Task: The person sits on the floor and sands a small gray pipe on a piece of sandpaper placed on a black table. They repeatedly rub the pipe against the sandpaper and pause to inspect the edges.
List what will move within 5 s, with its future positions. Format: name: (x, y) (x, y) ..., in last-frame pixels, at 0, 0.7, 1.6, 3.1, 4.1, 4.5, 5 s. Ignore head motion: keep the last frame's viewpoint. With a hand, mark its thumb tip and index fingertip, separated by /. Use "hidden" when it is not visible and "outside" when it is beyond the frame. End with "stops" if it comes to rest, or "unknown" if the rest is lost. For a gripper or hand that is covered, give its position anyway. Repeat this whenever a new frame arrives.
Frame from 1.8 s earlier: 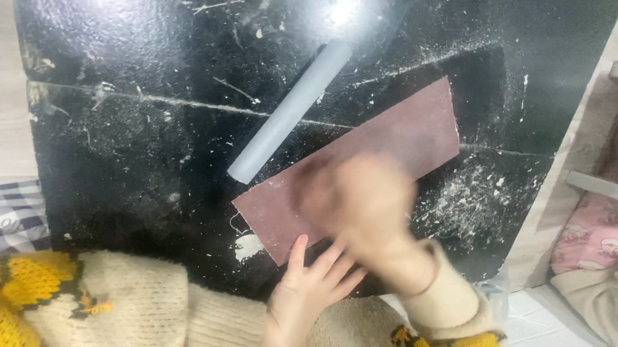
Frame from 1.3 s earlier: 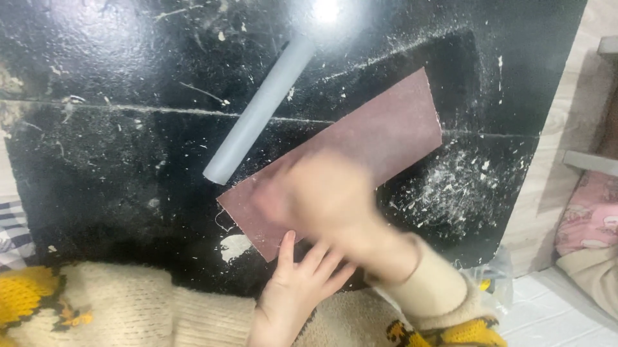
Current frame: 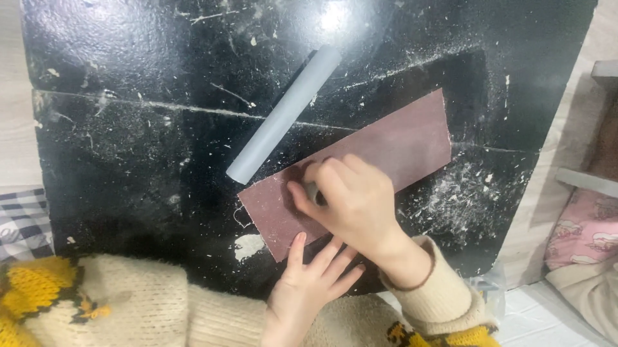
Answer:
short gray pipe: (315, 194) (435, 134) (353, 162) (359, 147) (347, 160) (283, 225) (389, 129)
reddish-brown sandpaper sheet: (348, 171) (353, 203) (342, 170) (328, 142) (323, 145) (323, 145) (332, 148)
left hand: (320, 290)/(364, 267) (309, 292)/(364, 265) (323, 294)/(366, 266) (322, 286)/(368, 260) (319, 292)/(368, 262) (331, 281)/(356, 255) (317, 293)/(368, 264)
right hand: (318, 156)/(336, 185) (424, 117)/(429, 122) (324, 163)/(338, 165) (338, 149)/(364, 131) (326, 169)/(350, 144) (277, 221)/(288, 207) (363, 127)/(373, 139)

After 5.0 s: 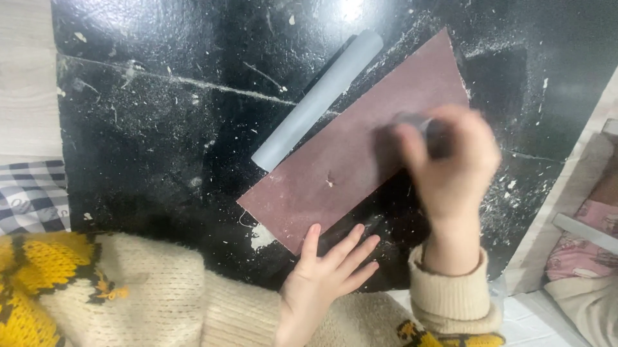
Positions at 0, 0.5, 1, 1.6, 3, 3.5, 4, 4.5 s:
short gray pipe: (417, 128) (356, 178) (418, 235) (463, 274) (464, 291) (461, 285) (460, 295) (456, 296)
left hand: (323, 287)/(377, 262) (320, 288)/(375, 263) (316, 288)/(377, 263) (448, 308)/(433, 283) (442, 315)/(428, 262) (439, 309)/(434, 261) (439, 308)/(425, 267) (438, 314)/(423, 268)
right hand: (390, 124)/(399, 137) (356, 156)/(357, 168) (416, 245)/(417, 217) (461, 297)/(481, 259) (479, 321)/(480, 273) (457, 323)/(483, 272) (463, 312)/(474, 278) (484, 340)/(448, 275)

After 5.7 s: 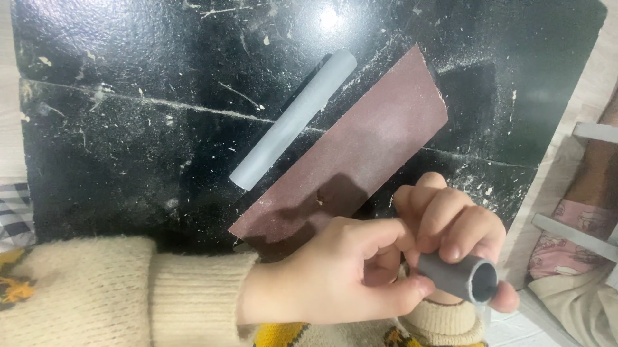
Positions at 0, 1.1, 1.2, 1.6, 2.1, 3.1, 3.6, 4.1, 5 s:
short gray pipe: (458, 276) (462, 278) (463, 278) (467, 282) (408, 179) (383, 165) (335, 195) (354, 186) (341, 180)
reddish-brown sandpaper sheet: (347, 155) (347, 155) (347, 155) (347, 155) (347, 155) (352, 153) (351, 147) (353, 149) (358, 148)
left hand: (422, 291)/(406, 271) (419, 305)/(414, 288) (420, 305)/(416, 289) (423, 295)/(413, 280) (385, 267)/(381, 262) (342, 311)/(379, 245) (329, 320)/(368, 248) (327, 314)/(375, 241) (324, 280)/(366, 243)
right hand: (508, 298)/(449, 260) (504, 294)/(450, 256) (505, 296)/(450, 256) (496, 325)/(462, 255) (412, 189)/(413, 164) (358, 143)/(360, 141) (305, 192)/(314, 186) (353, 143)/(370, 149) (330, 170)/(341, 164)

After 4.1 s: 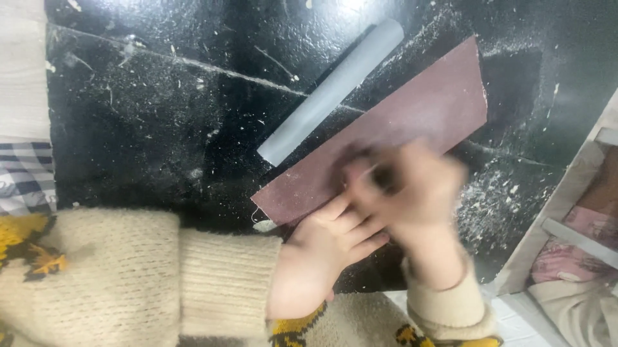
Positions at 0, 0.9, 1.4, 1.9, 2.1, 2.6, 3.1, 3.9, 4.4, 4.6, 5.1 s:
short gray pipe: (377, 175) (365, 168) (418, 150) (441, 139) (369, 180) (414, 169) (392, 143) (394, 147) (418, 133) (380, 159) (342, 180)
left hand: (337, 303)/(391, 233) (336, 270)/(381, 235) (322, 283)/(391, 235) (328, 275)/(390, 237) (334, 267)/(385, 236) (325, 276)/(391, 237) (335, 270)/(390, 238) (333, 272)/(392, 235) (335, 263)/(389, 236) (325, 273)/(387, 236) (316, 259)/(365, 237)
right hand: (379, 130)/(398, 137) (354, 157)/(365, 151) (397, 123)/(408, 135) (403, 116)/(412, 132) (359, 145)/(367, 160) (406, 186)/(429, 151) (389, 150)/(401, 122) (379, 168)/(395, 125) (399, 143)/(421, 138) (372, 159)/(392, 155) (350, 161)/(360, 172)

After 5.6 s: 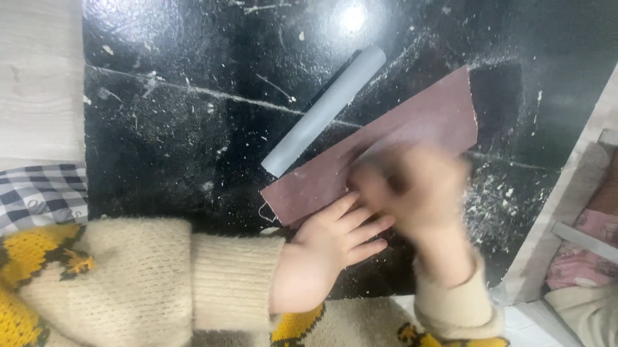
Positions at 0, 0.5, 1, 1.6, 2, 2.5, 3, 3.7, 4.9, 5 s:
short gray pipe: (386, 173) (423, 130) (406, 136) (429, 128) (356, 173) (398, 139) (434, 115) (439, 209) (446, 232) (444, 234)
reddish-brown sandpaper sheet: (376, 150) (379, 148) (382, 144) (382, 143) (380, 142) (378, 138) (375, 137) (380, 147) stops
left hand: (321, 281)/(383, 245) (324, 289)/(386, 247) (325, 279)/(387, 244) (329, 266)/(387, 243) (317, 264)/(382, 240) (311, 260)/(382, 240) (325, 265)/(384, 239) (405, 248)/(400, 265) (428, 244)/(420, 247) (425, 247)/(415, 249)
right hand: (384, 145)/(392, 177) (399, 137)/(417, 143) (376, 135)/(383, 158) (396, 128)/(396, 146) (362, 151)/(356, 172) (376, 133)/(401, 140) (407, 105)/(432, 118) (470, 178)/(432, 198) (475, 211)/(420, 220) (473, 213)/(420, 221)

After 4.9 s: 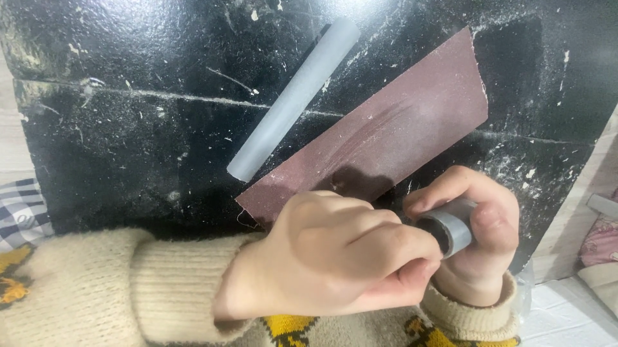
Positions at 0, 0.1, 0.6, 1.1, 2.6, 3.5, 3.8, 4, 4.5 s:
short gray pipe: (448, 227) (446, 229) (469, 247) (462, 246) (443, 200) (444, 195) (438, 135) (429, 124) (358, 160)
left hand: (425, 245)/(414, 249) (421, 248)/(408, 252) (438, 267)/(414, 255) (430, 261)/(438, 270) (416, 221)/(411, 222) (408, 233)/(412, 234) (393, 256)/(378, 263) (357, 289)/(392, 238) (339, 298)/(390, 222)
right hand: (480, 205)/(421, 212) (478, 207)/(420, 213) (501, 218)/(442, 239) (493, 213)/(433, 238) (481, 163)/(417, 188) (468, 152)/(418, 201) (415, 148)/(448, 115) (415, 125)/(442, 117) (406, 107)/(416, 118)

